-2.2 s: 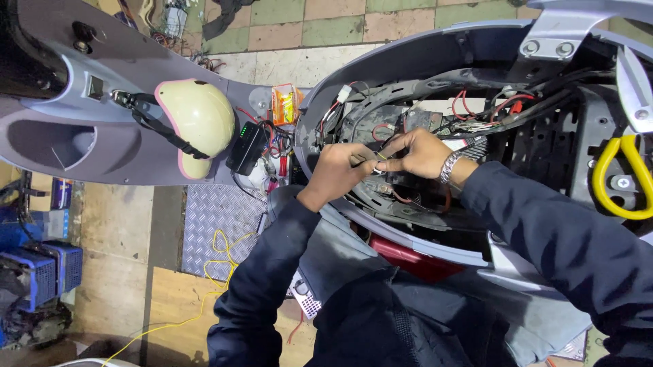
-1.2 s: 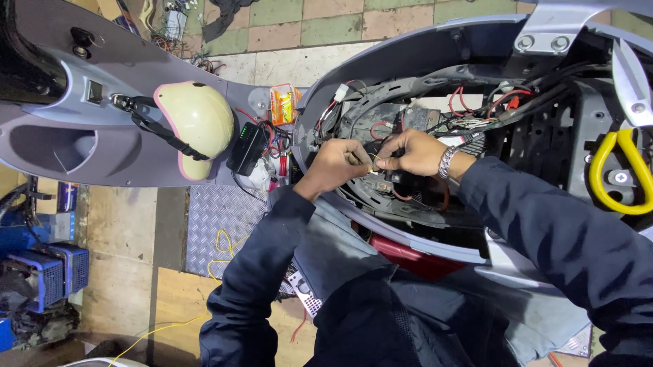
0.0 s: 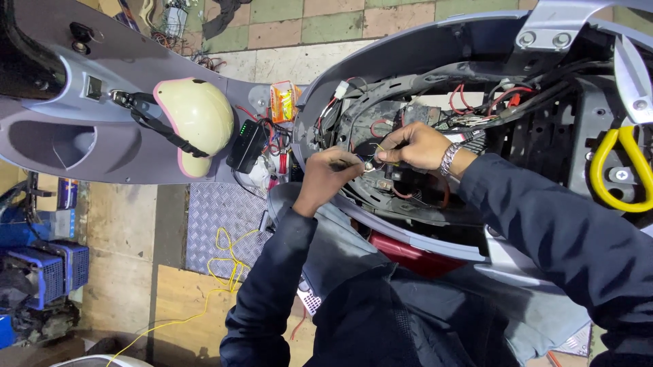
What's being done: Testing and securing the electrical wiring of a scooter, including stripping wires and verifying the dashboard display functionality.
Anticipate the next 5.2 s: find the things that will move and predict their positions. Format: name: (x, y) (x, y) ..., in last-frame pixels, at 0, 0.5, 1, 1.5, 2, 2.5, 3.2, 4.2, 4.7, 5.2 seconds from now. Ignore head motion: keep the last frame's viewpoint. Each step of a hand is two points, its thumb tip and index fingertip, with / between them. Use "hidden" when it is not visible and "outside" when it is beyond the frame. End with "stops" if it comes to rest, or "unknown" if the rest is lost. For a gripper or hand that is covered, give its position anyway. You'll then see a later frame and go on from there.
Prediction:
bundle of thin multicolored wires: (370, 161) (364, 162) (359, 160) (366, 157) (382, 168) (374, 163) (367, 158) (377, 150) (377, 154) (371, 151)
left hand: (363, 168)/(363, 163) (350, 172)/(345, 169) (325, 169)/(326, 171) (301, 158)/(297, 163) (105, 33)/(123, 26) (227, 55)/(224, 52) (353, 153)/(354, 147) (378, 140)/(364, 141) (376, 141)/(364, 145) (367, 136)/(370, 129)
right hand: (379, 158)/(378, 153) (378, 158)/(378, 153) (376, 157)/(373, 151) (379, 159)/(379, 155) (398, 167)/(396, 161) (391, 156)/(390, 155) (385, 149)/(387, 142) stops

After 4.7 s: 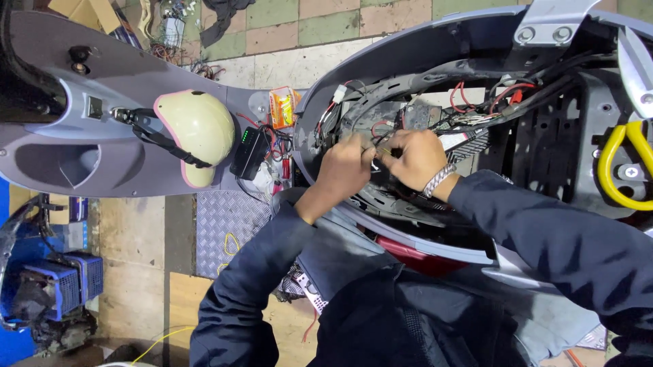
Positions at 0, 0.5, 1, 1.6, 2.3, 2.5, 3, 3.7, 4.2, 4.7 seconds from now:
left hand: (375, 147)/(364, 151) (366, 143)/(369, 135) (370, 157)/(369, 147) (372, 143)/(368, 145) (372, 146)/(369, 158) (363, 145)/(368, 138) (374, 147)/(372, 144) (354, 153)/(352, 149) stops
right hand: (381, 155)/(383, 150) (381, 152)/(384, 149) (380, 153)/(387, 152) (379, 155)/(385, 152) (380, 155)/(387, 154) (379, 153)/(386, 151) (381, 152)/(388, 151) (386, 142)/(390, 141) (397, 128)/(398, 129) (390, 146)/(388, 146)

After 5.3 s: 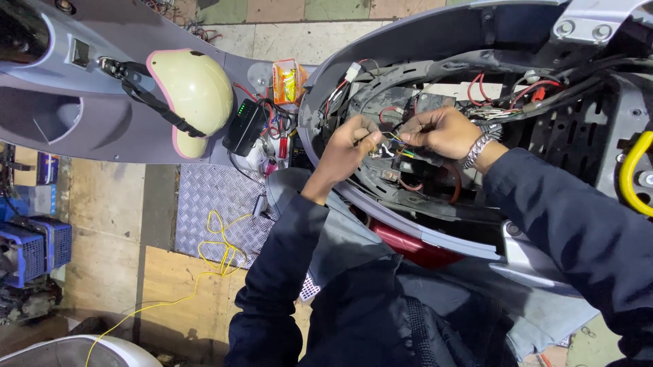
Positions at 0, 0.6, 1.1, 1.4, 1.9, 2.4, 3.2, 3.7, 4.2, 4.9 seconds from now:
bundle of thin multicolored wires: (389, 144) (386, 144) (387, 154) (385, 152) (400, 154) (394, 150) (393, 152) (395, 146) (390, 148) (388, 147)
left hand: (376, 133)/(377, 133) (367, 137)/(363, 134) (369, 151)/(373, 150) (376, 161)/(374, 159) (406, 153)/(403, 150) (401, 148)/(398, 141) (390, 149)/(395, 140) (389, 160)/(396, 152) (386, 158)/(382, 141) (391, 153)/(389, 168)
right hand: (399, 139)/(399, 134) (408, 143)/(407, 140) (406, 159)/(403, 154) (402, 154)/(407, 150) (400, 152)/(403, 149) (395, 156)/(396, 148) (399, 155)/(402, 154) (401, 155)/(404, 155) (400, 157)/(398, 153) (398, 162)/(401, 157)

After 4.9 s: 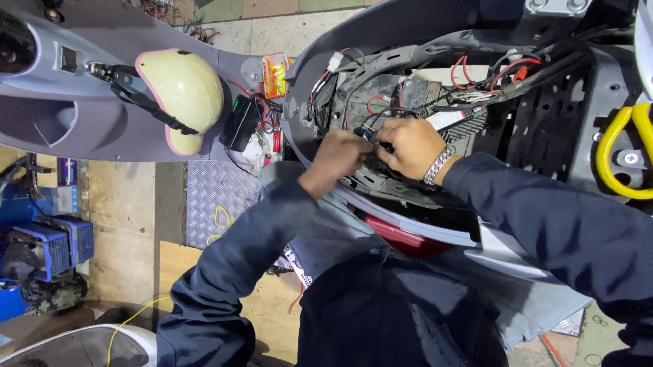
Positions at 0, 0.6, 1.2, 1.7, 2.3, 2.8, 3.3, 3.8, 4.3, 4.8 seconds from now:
left hand: (372, 142)/(369, 157) (363, 153)/(371, 143) (364, 150)/(362, 145) (365, 126)/(364, 128) (351, 133)/(351, 133) (352, 135)/(356, 112) (351, 135)/(353, 128) (355, 126)/(355, 126) (357, 128)/(348, 131) (360, 129)/(348, 130)
right hand: (379, 151)/(382, 145) (379, 150)/(383, 143) (376, 132)/(376, 124) (377, 123)/(377, 127) (366, 122)/(364, 134) (364, 123)/(365, 135) (364, 123)/(365, 136) (367, 130)/(372, 140) (366, 134)/(374, 141) (367, 134)/(370, 137)

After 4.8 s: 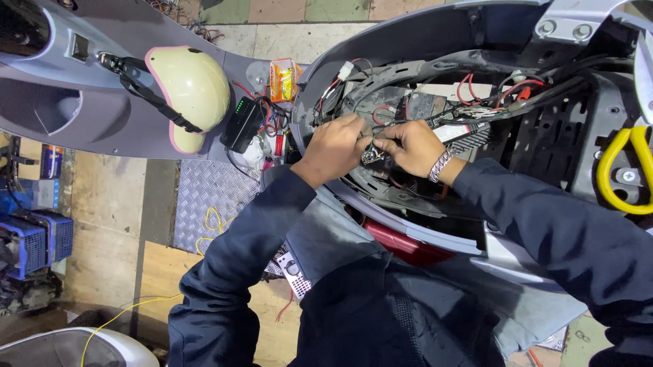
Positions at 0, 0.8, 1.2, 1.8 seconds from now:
left hand: (370, 136)/(359, 137) (365, 148)/(367, 142) (370, 145)/(367, 160) (365, 150)/(367, 141)

